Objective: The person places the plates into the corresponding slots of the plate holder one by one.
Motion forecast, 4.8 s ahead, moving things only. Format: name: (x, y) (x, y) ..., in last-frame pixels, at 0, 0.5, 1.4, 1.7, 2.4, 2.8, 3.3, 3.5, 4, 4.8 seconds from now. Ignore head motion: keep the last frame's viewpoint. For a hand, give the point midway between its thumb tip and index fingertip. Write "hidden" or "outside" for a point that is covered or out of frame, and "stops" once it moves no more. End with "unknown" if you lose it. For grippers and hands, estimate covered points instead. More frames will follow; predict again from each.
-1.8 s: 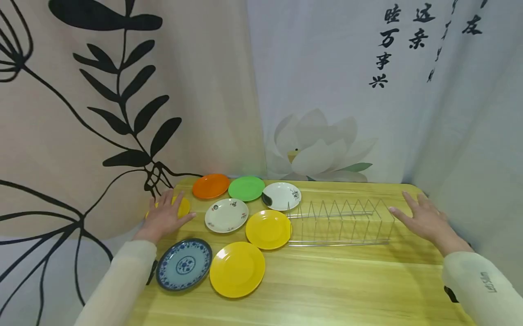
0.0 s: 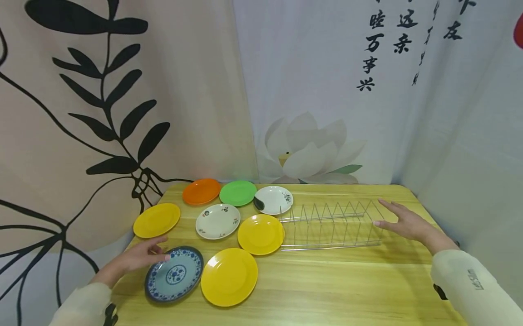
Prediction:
blue patterned plate: (174, 274) (174, 274) (174, 274) (174, 274) (171, 265) (180, 240) (218, 211) (231, 200) (256, 189) (319, 183)
left hand: (164, 247) (161, 254) (154, 262) (153, 262) (148, 253) (155, 232) (191, 204) (204, 195) (233, 178) (298, 168)

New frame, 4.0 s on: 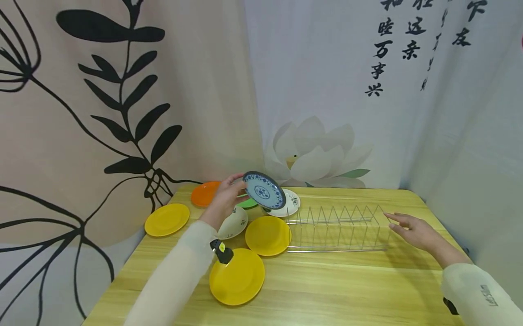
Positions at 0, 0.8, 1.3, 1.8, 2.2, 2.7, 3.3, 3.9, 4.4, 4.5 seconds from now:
blue patterned plate: (265, 190) (327, 186) (350, 193) (365, 199) (373, 205) (378, 216) (377, 221) stops
left hand: (242, 179) (306, 171) (333, 176) (351, 181) (361, 184) (367, 193) (344, 183) (299, 170) (262, 186) (256, 188)

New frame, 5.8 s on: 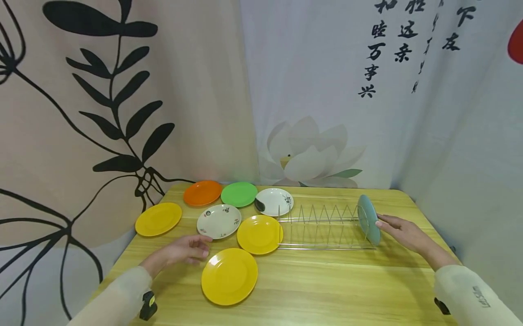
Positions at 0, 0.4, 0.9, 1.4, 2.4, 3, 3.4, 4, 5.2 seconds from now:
yellow plate: (230, 276) (230, 276) (229, 277) (228, 275) (216, 266) (218, 226) (232, 209) (255, 189) (323, 186)
left hand: (206, 246) (207, 252) (210, 255) (211, 254) (199, 243) (197, 212) (209, 198) (234, 180) (308, 172)

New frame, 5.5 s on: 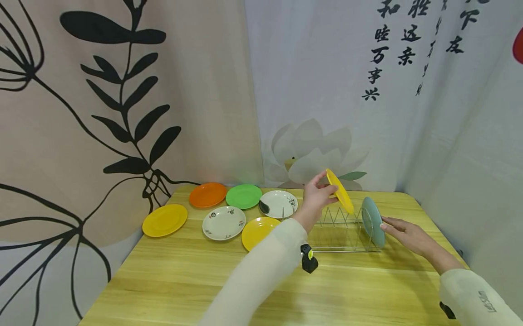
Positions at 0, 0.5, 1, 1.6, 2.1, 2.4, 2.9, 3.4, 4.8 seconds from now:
yellow plate: (341, 191) (354, 201) (361, 214) (361, 222) stops
left hand: (328, 178) (346, 187) (352, 196) (344, 195) (330, 191) (310, 189) (263, 193) (230, 207) (199, 225)

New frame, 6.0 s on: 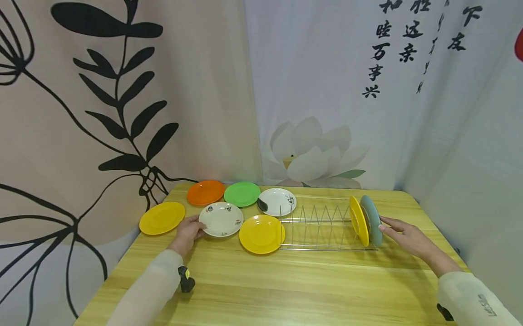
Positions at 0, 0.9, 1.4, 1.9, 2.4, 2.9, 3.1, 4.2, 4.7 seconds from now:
white floral plate: (221, 219) (220, 220) (220, 217) (219, 209) (237, 199) (264, 190) (279, 191) (333, 197) (342, 206)
left hand: (199, 221) (197, 216) (199, 210) (198, 204) (215, 193) (244, 182) (257, 182) (317, 184) (331, 189)

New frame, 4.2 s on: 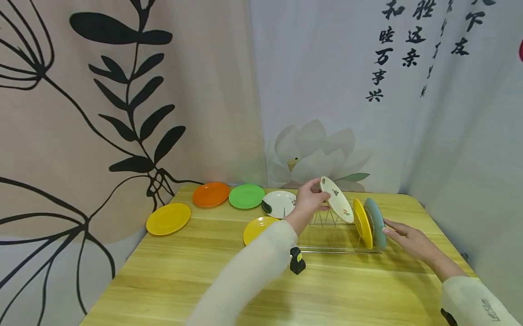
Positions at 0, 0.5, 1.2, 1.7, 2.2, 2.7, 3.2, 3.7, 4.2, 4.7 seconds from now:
white floral plate: (337, 199) (346, 208) (353, 224) stops
left hand: (321, 186) (335, 191) (347, 206) (339, 209) (305, 205) (248, 209) (231, 222) (236, 230) (240, 230) (240, 230)

